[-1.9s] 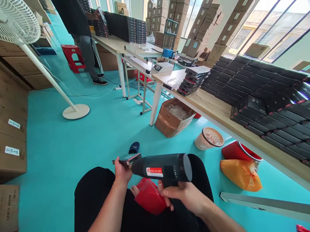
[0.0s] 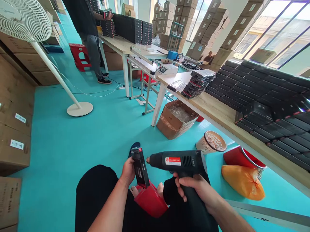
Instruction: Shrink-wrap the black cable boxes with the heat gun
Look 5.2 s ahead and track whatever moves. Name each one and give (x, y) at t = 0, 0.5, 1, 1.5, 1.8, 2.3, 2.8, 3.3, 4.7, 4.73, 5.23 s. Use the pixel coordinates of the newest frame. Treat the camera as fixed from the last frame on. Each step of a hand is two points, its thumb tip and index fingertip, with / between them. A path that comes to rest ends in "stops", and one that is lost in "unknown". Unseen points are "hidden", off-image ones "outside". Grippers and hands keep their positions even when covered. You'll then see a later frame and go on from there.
black heat gun: (182, 162) (176, 148) (179, 183) (189, 167) (192, 159) (176, 156) (171, 156) (172, 162) (177, 151) (175, 152) (180, 178)
black cable box: (140, 168) (141, 171) (141, 165) (141, 160) (145, 158) (142, 160) (139, 158) (138, 158) (139, 166) (139, 165) (133, 167)
right hand: (179, 179)/(174, 178) (174, 168)/(171, 166) (176, 205)/(173, 203) (185, 180)/(181, 179) (191, 173)/(186, 171) (173, 177)/(171, 174) (172, 176)/(170, 173) (171, 180)/(169, 176) (172, 170)/(169, 167) (170, 173)/(168, 169) (184, 201)/(180, 197)

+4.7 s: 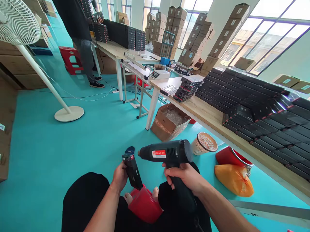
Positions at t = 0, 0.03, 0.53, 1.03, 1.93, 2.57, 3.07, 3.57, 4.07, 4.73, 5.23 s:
black heat gun: (169, 153) (166, 154) (173, 181) (164, 151) (161, 163) (170, 173) (163, 174) (160, 165) (165, 159) (173, 171) (171, 177)
black cable box: (132, 171) (132, 171) (126, 173) (130, 178) (132, 173) (127, 170) (124, 170) (134, 179) (133, 172) (127, 168) (126, 168)
left hand: (127, 165)/(129, 161) (126, 165)/(128, 162) (120, 157)/(131, 158) (126, 160)/(136, 162) (127, 159)/(136, 160) (121, 159)/(128, 158) (115, 165)/(120, 163) (139, 167)/(137, 162) (129, 164)/(130, 162) (121, 165)/(123, 158) (118, 164)/(118, 163)
right hand: (164, 173)/(162, 170) (162, 175)/(160, 172) (177, 203)/(172, 200) (161, 164)/(158, 164) (164, 188)/(162, 185) (174, 197)/(170, 192) (159, 197)/(157, 196) (161, 184)/(158, 180) (165, 180)/(163, 175) (172, 191)/(169, 190) (170, 198)/(168, 196)

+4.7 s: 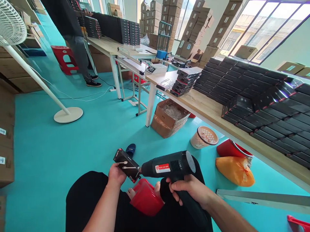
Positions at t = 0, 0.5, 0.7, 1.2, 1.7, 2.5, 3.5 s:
black heat gun: (171, 166) (169, 172) (172, 164) (166, 183) (174, 165) (169, 156) (164, 183)
black cable box: (127, 165) (126, 165) (125, 165) (123, 170) (129, 167) (138, 161) (126, 173)
left hand: (122, 162)/(123, 156) (119, 161)/(118, 160) (116, 160)/(120, 160) (117, 160)/(123, 160) unknown
right hand: (170, 186)/(167, 185) (168, 193)/(167, 191) (168, 185)/(165, 183) (170, 208)/(172, 207) (171, 184)/(168, 183) (166, 176)/(164, 172) (172, 203)/(172, 201)

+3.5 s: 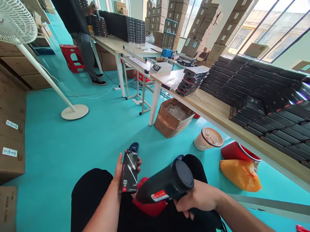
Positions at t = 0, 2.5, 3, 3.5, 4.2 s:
black heat gun: (169, 184) hidden hidden hidden (180, 156)
black cable box: (197, 70) (177, 44) (158, 119) (148, 160) (149, 166)
left hand: (126, 153)/(137, 154) (178, 59)/(173, 59) unknown

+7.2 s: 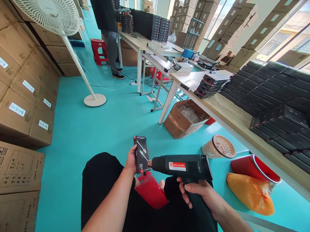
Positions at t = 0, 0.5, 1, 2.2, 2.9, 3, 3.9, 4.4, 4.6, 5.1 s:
black heat gun: (184, 167) (190, 157) (184, 161) (199, 156) (184, 156) (173, 168) (179, 146) (188, 141) (182, 168) (182, 159)
black cable box: (141, 155) (146, 160) (142, 153) (148, 160) (144, 160) (145, 154) (143, 162) (144, 159) (144, 158) (143, 157)
left hand: (138, 145)/(145, 146) (142, 147)/(151, 152) (135, 144)/(144, 143) (144, 148)/(153, 150) (143, 147)/(150, 151) (142, 147)/(149, 150) (143, 147)/(151, 152) (142, 146)/(150, 151) (142, 146)/(149, 151) (140, 146)/(149, 148)
right hand: (184, 185)/(178, 182) (187, 167)/(181, 166) (177, 182)/(177, 186) (197, 167)/(190, 164) (177, 177)/(175, 176) (174, 185)/(174, 187) (179, 169)/(177, 166) (183, 159)/(181, 155) (190, 187)/(184, 181) (186, 187)/(183, 186)

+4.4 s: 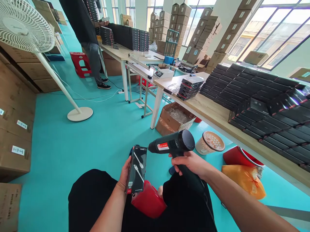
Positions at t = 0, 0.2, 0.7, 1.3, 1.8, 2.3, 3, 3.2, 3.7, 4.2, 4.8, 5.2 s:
black heat gun: (174, 144) (173, 172) (172, 162) (175, 173) (169, 173) (174, 168) (177, 159) (173, 164) (185, 166) (173, 162) (162, 141) (176, 170)
black cable box: (137, 169) (137, 168) (136, 167) (135, 165) (131, 165) (131, 165) (130, 163) (130, 163) (131, 162) (137, 163) (137, 169) (135, 170)
left hand: (134, 156)/(143, 159) (134, 156)/(142, 159) (132, 156)/(141, 157) (129, 155)/(140, 155) (122, 162)/(126, 163) (121, 162)/(126, 161) (119, 163)/(124, 160) (121, 160)/(127, 157) (128, 163)/(128, 158) (133, 164)/(132, 160) (135, 166)/(135, 162) (128, 155)/(137, 157)
right hand: (172, 162)/(170, 159) (181, 189)/(176, 184) (177, 190)/(174, 189) (179, 197)/(177, 198) (166, 193)/(168, 195) (166, 190)/(164, 189) (171, 176)/(168, 174) (172, 181)/(168, 178) (185, 185)/(180, 182) (171, 180)/(168, 178) (163, 161)/(161, 158) (182, 192)/(176, 190)

